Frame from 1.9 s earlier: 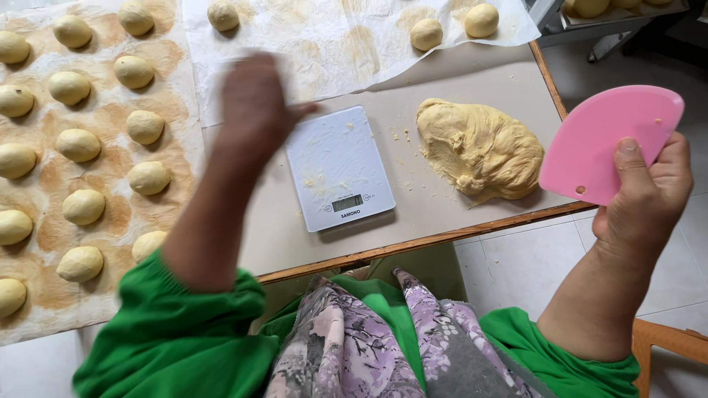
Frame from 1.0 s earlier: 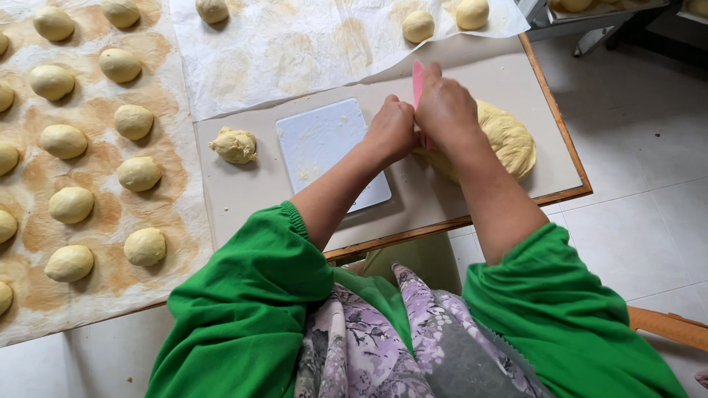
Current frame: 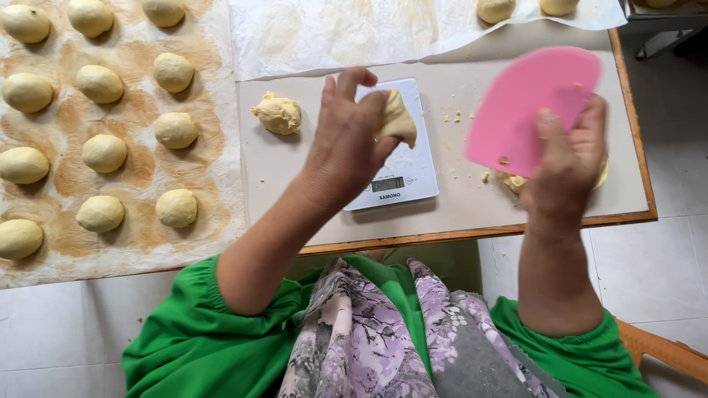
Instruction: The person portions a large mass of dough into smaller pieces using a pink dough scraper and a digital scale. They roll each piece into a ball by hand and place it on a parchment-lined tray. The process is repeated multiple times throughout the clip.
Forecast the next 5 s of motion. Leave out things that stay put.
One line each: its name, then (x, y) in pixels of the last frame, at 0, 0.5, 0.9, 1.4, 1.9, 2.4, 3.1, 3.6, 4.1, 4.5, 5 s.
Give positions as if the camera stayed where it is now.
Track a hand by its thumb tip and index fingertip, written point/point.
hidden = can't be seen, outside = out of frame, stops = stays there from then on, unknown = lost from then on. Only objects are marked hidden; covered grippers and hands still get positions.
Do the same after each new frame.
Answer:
pink dough scraper: (531, 111) (409, 104) (435, 95) (491, 97) (404, 122) (361, 125) (513, 118) (505, 122) (460, 109) (374, 111) (481, 95)
yellow dough piece: (395, 118) (376, 147) (375, 134) stops
small dough scrap: hidden hidden hidden hidden hidden (373, 165) (323, 161) (324, 151) hidden hidden hidden
left hand: (401, 133)/(387, 108) (378, 177)/(366, 112) (310, 138)/(304, 101) (355, 159)/(337, 143) (396, 171)/(367, 158) (378, 168)/(372, 169) (318, 143)/(329, 152) (343, 148)/(325, 114) (364, 149)/(358, 115) (364, 145)/(357, 143) (416, 154)/(411, 105)
right hand: (541, 115)/(561, 93) (423, 100)/(431, 81) (449, 95)/(462, 84) (502, 106)/(521, 92) (414, 127)/(412, 115) (378, 123)/(375, 123) (523, 128)/(567, 123) (516, 129)/(542, 120) (471, 105)/(482, 97) (385, 99)/(391, 88) (492, 97)/(511, 84)

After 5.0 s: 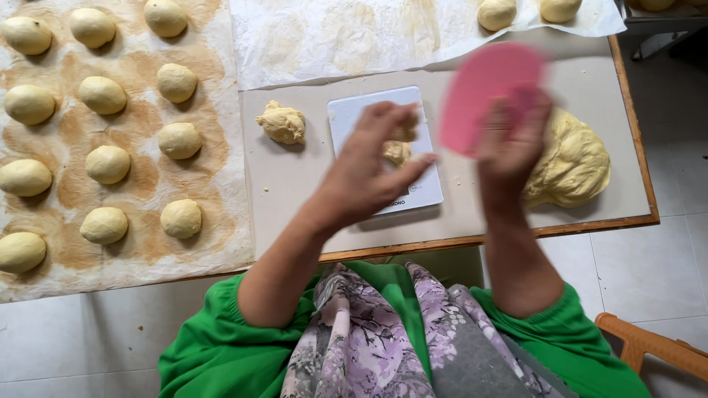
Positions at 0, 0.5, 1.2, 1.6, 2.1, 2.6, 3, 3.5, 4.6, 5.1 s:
pink dough scraper: (492, 99) (596, 130) (625, 127) (604, 142) (590, 145) (567, 132) (489, 135) (450, 102) (500, 90) (465, 96)
left hand: (428, 160)/(423, 110) (532, 195)/(536, 128) (456, 167)/(495, 136) (343, 151)/(350, 127) (414, 162)/(406, 143) (502, 155)/(504, 156) (473, 173)/(473, 174) (404, 161)/(394, 137) (340, 148)/(341, 133) (374, 156)/(359, 144)
right hand: (504, 102)/(523, 89) (607, 130)/(627, 126) (649, 125)/(639, 143) (637, 143)/(647, 130) (609, 133)/(628, 119) (578, 130)/(590, 116) (500, 143)/(512, 131) (466, 103)/(472, 93) (518, 99)/(530, 85) (479, 97)/(483, 95)

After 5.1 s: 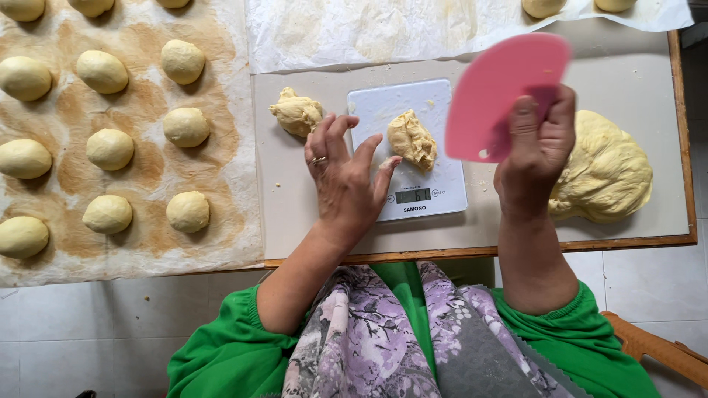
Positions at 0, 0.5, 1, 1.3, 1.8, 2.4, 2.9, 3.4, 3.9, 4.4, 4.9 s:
pink dough scraper: (506, 97) (393, 122) (530, 98) (530, 100) (529, 104) (651, 111) (621, 124) (436, 111) (424, 150) (511, 119) (500, 132)
yellow dough piece: (412, 139) (412, 139) (412, 139) (412, 139) (412, 139) (412, 139) (412, 139) (407, 143) (388, 178) (291, 20) (283, 31)
left hand: (395, 156)/(379, 142) (392, 157)/(386, 160) (359, 165)/(363, 146) (358, 166)/(364, 150) (359, 167)/(366, 152) (449, 181)/(480, 153) (510, 198)/(542, 155) (431, 197)/(363, 134) (414, 190)/(362, 140) (305, 28)/outside (301, 42)/(266, 11)
right hand: (523, 99)/(527, 97) (409, 116)/(411, 108) (551, 106)/(554, 98) (550, 110)/(555, 103) (549, 111)/(552, 104) (667, 124)/(699, 115) (644, 123)/(663, 125) (448, 93)/(448, 89) (441, 134)/(436, 132) (547, 119)/(539, 125) (532, 131)/(524, 138)

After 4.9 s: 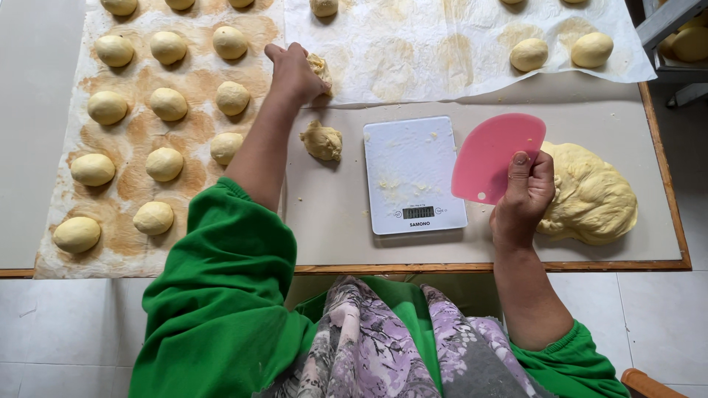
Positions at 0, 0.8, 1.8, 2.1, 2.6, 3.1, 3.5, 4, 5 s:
pink dough scraper: (497, 157) (641, 193) (670, 199) (607, 187) (516, 175) (583, 190) (582, 153) (520, 124) (527, 164)
yellow dough piece: hidden hidden hidden hidden (505, 199) (495, 165) (443, 151) (425, 147) (375, 157)
left hand: (331, 85)/(305, 62) (416, 176)/(403, 128) (548, 211)/(524, 155) (523, 191)/(530, 186) (501, 214)/(499, 199) (500, 183)/(511, 144) (460, 177)/(451, 128) (442, 165)/(430, 125) (392, 169)/(377, 139)
right hand: (524, 156)/(518, 162) (681, 198)/(664, 205) (673, 215)/(702, 195) (614, 198)/(625, 174) (522, 173)/(523, 168) (590, 194)/(608, 181) (590, 161)/(614, 153) (532, 140)/(550, 129) (435, 244)/(443, 218)

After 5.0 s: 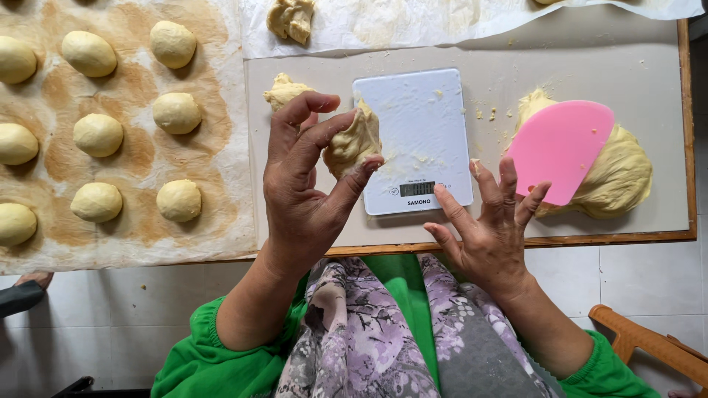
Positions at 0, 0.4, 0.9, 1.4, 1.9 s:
left hand: (375, 157)/(354, 118) (374, 163)/(355, 124) (374, 165)/(357, 128) (375, 167)/(358, 130) (387, 170)/(370, 128)
right hand: (426, 225)/(435, 193) (450, 220)/(462, 191) (397, 233)/(405, 197) (383, 234)/(390, 196) (414, 219)/(425, 186)

